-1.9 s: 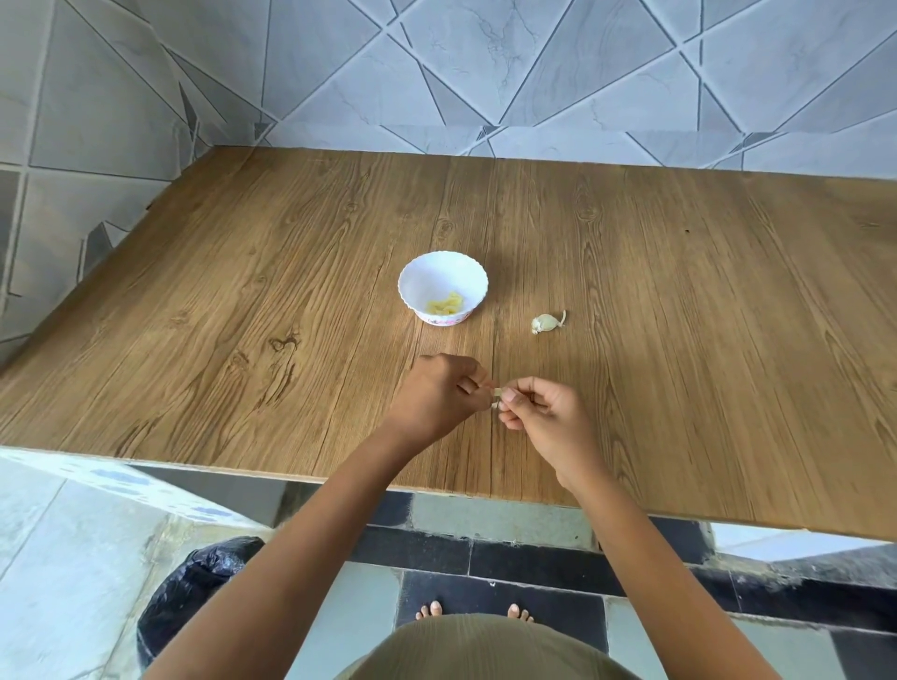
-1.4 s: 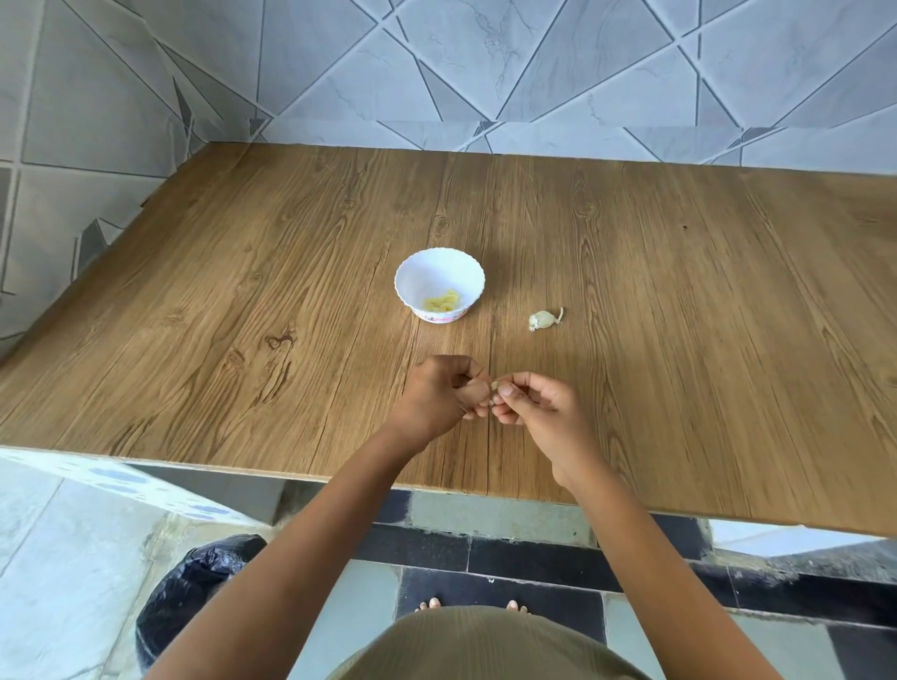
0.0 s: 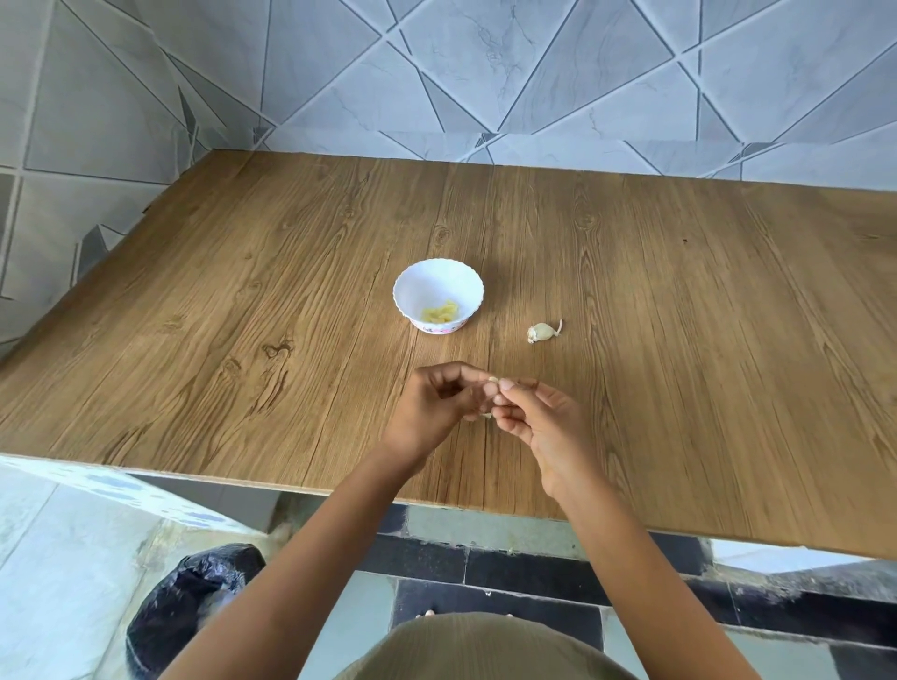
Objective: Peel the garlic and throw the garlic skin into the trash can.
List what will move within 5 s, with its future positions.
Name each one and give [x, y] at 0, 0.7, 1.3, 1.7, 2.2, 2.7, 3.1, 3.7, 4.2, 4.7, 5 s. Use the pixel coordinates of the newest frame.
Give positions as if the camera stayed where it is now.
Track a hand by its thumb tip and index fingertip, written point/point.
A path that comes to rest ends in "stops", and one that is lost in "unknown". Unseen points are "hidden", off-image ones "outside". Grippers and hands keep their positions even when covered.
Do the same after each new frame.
small garlic clove: [495, 381] [487, 386] [487, 385] [482, 379] [480, 378] [477, 374] [476, 385] [462, 391] [460, 401] [475, 390] [478, 391]
left hand: [495, 390]/[500, 385] [485, 384]/[483, 387] [481, 383]/[482, 389] [478, 377]/[479, 385] [475, 376]/[479, 386] [465, 375]/[468, 382] [461, 378]/[470, 390] [459, 385]/[463, 382] [452, 399]/[460, 391] [467, 388]/[474, 380] [471, 391]/[477, 379]
right hand: [498, 384]/[495, 388] [488, 384]/[485, 389] [491, 386]/[486, 392] [483, 389]/[483, 376] [488, 385]/[492, 389] [490, 388]/[480, 383] [479, 388]/[474, 383] [466, 398]/[466, 387] [460, 394]/[459, 401] [475, 399]/[476, 394] [484, 401]/[480, 393]

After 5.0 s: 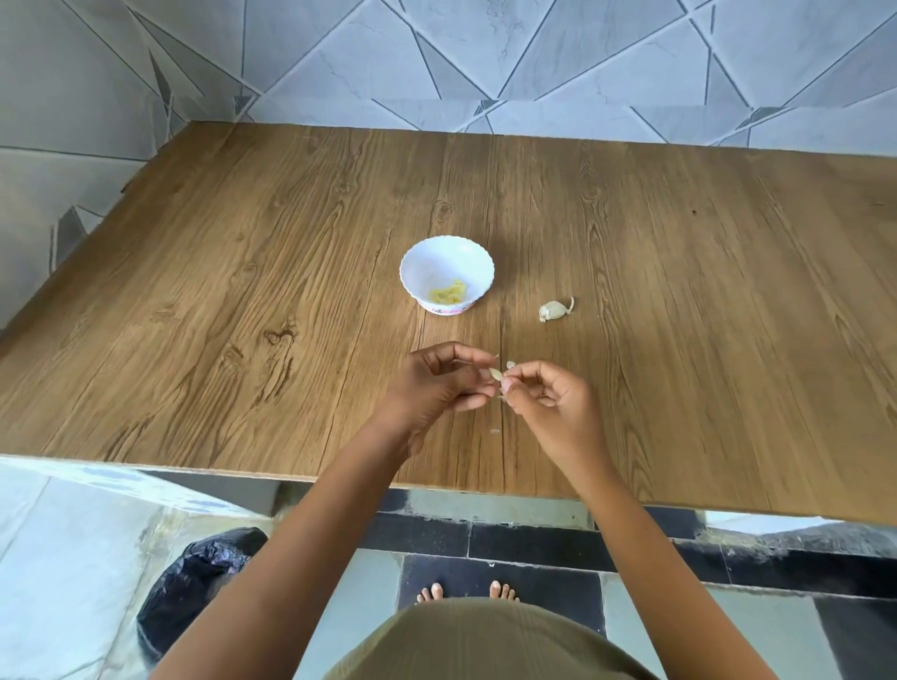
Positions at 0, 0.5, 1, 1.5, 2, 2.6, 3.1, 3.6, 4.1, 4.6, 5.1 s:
small garlic clove: [496, 374] [501, 377] [500, 380] [502, 382] [500, 381] [441, 366] [427, 370] stops
bits of papery garlic skin: [504, 397] [504, 397] [504, 397] [504, 397] [504, 397] [504, 397] [504, 397] [494, 391] [494, 395] [487, 377] [458, 388]
left hand: [489, 374]/[495, 361] [490, 382]/[498, 373] [491, 381]/[498, 375] [492, 381]/[499, 376] [491, 384]/[492, 378] [438, 369]/[436, 365] [413, 370]/[425, 361] [457, 395]/[468, 386] [444, 388]/[456, 380] [455, 378]/[472, 387] [457, 367]/[469, 374]
right hand: [502, 384]/[500, 376] [497, 389]/[503, 382] [496, 390]/[507, 386] [499, 390]/[506, 385] [504, 387]/[508, 385] [518, 392]/[512, 395] [520, 406]/[513, 400] [486, 428]/[485, 381] [487, 432]/[487, 397] [497, 392]/[485, 394] [463, 380]/[483, 396]

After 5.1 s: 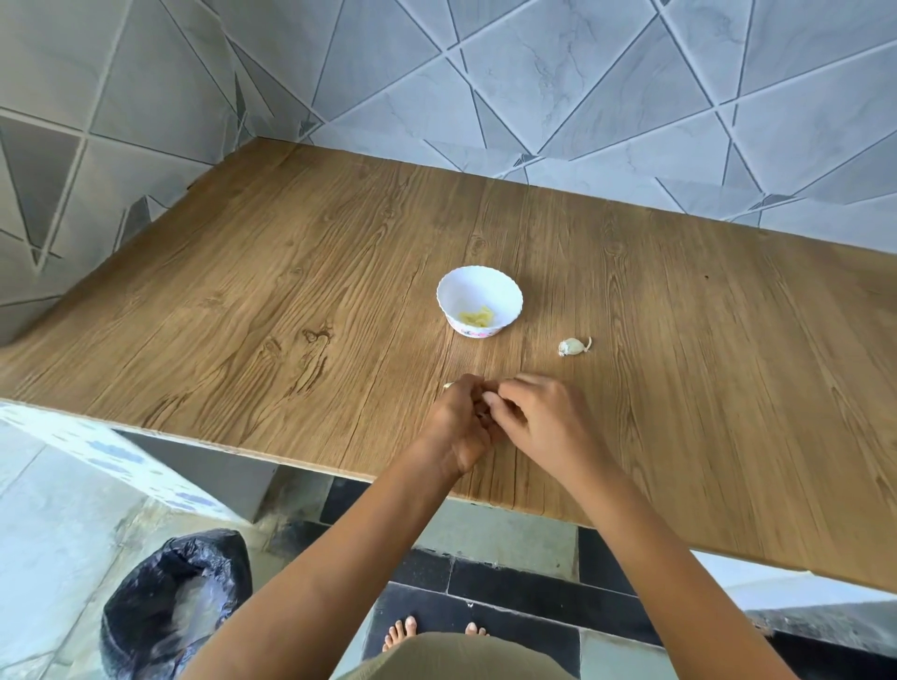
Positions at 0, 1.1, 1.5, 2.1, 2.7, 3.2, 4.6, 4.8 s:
bits of papery garlic skin: [482, 402] [484, 407] [432, 414] [119, 615] hidden hidden hidden hidden
left hand: [481, 385]/[494, 391] [485, 374]/[517, 377] [439, 384]/[462, 382] [116, 560]/[141, 537] outside [142, 608]/[160, 595] [101, 614]/[101, 604] [43, 604]/[40, 580]
right hand: [489, 395]/[505, 412] [528, 379]/[517, 363] [542, 418]/[536, 398] [229, 523]/[202, 513] [48, 581]/[38, 579] [182, 592]/[181, 592] [129, 587]/[142, 572] [94, 566]/[108, 538]

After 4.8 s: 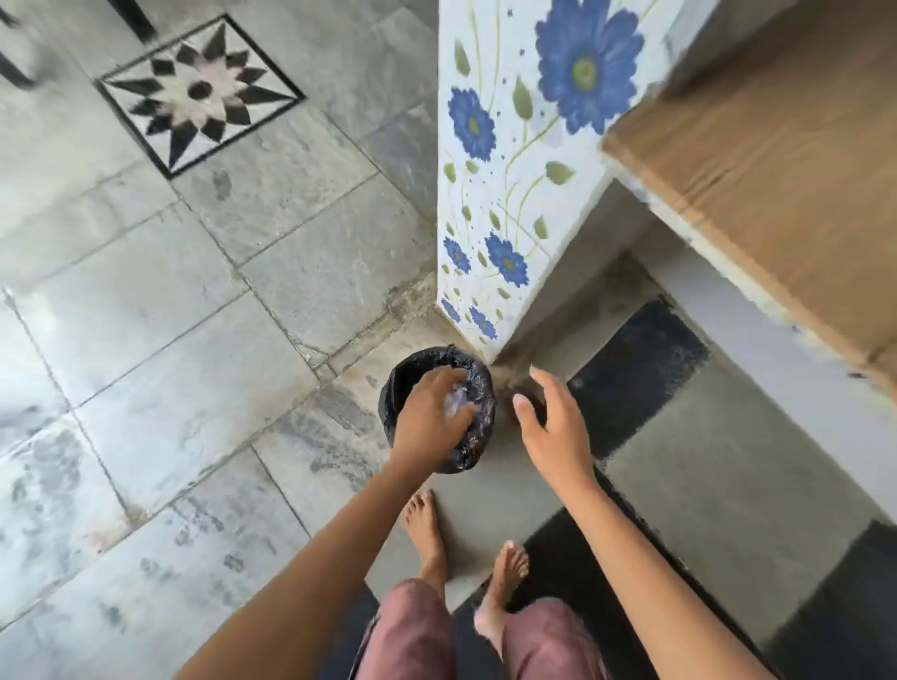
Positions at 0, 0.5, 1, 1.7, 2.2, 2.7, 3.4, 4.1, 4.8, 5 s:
left hand: [470, 405]/[464, 373] outside outside outside outside outside outside outside outside outside
right hand: [518, 398]/[527, 372] outside outside outside outside outside outside outside outside outside

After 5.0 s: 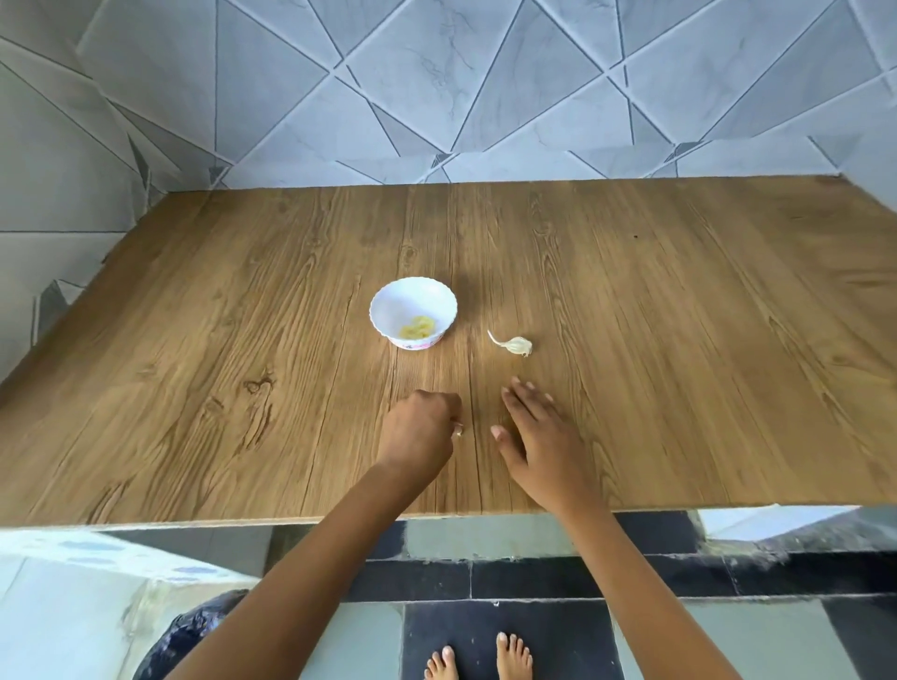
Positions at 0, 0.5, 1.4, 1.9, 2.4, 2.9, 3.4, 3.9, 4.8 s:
small garlic clove: [458, 429] [464, 418] [469, 413] [466, 414] [455, 406] [456, 410] [453, 404] [464, 406] [471, 399]
right hand: [497, 423]/[504, 395] [468, 420]/[462, 417] [471, 423]/[467, 429] [474, 415]/[468, 421] [463, 424]/[476, 416] [465, 412]/[456, 416] [462, 411]/[454, 401] [467, 411]/[456, 408] [478, 400]/[470, 396]

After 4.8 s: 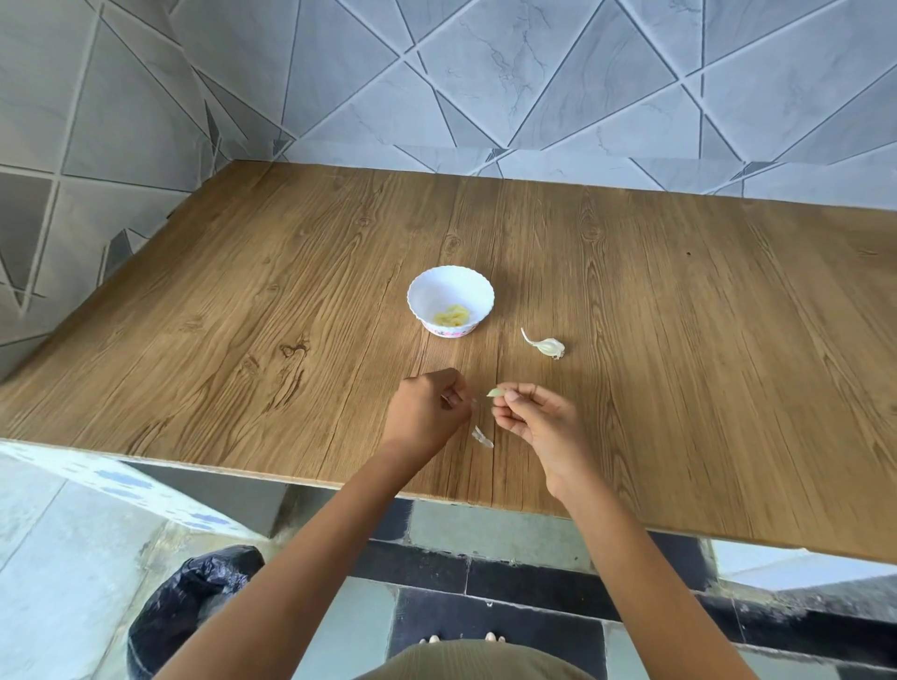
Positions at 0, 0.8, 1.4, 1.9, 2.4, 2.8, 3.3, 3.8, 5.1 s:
small garlic clove: [496, 393] [494, 401] [490, 407] [484, 400] [452, 387] [404, 375] stops
strips of papery garlic skin: [482, 437] [482, 437] [482, 437] [482, 437] [482, 437] [482, 437] [482, 437] [470, 417] [429, 404]
left hand: [468, 402]/[468, 401] [483, 403]/[487, 391] [483, 401]/[483, 390] [476, 397]/[477, 381] [450, 390]/[451, 384] [400, 374]/[400, 372] [432, 423]/[435, 412] [444, 413]/[445, 396] [428, 372]/[449, 372]
right hand: [503, 395]/[496, 389] [503, 396]/[491, 400] [501, 410]/[494, 409] [506, 402]/[510, 421] [492, 416]/[497, 391] [477, 415]/[496, 396] [472, 436]/[488, 388] [467, 430]/[457, 398] [444, 386]/[435, 381]

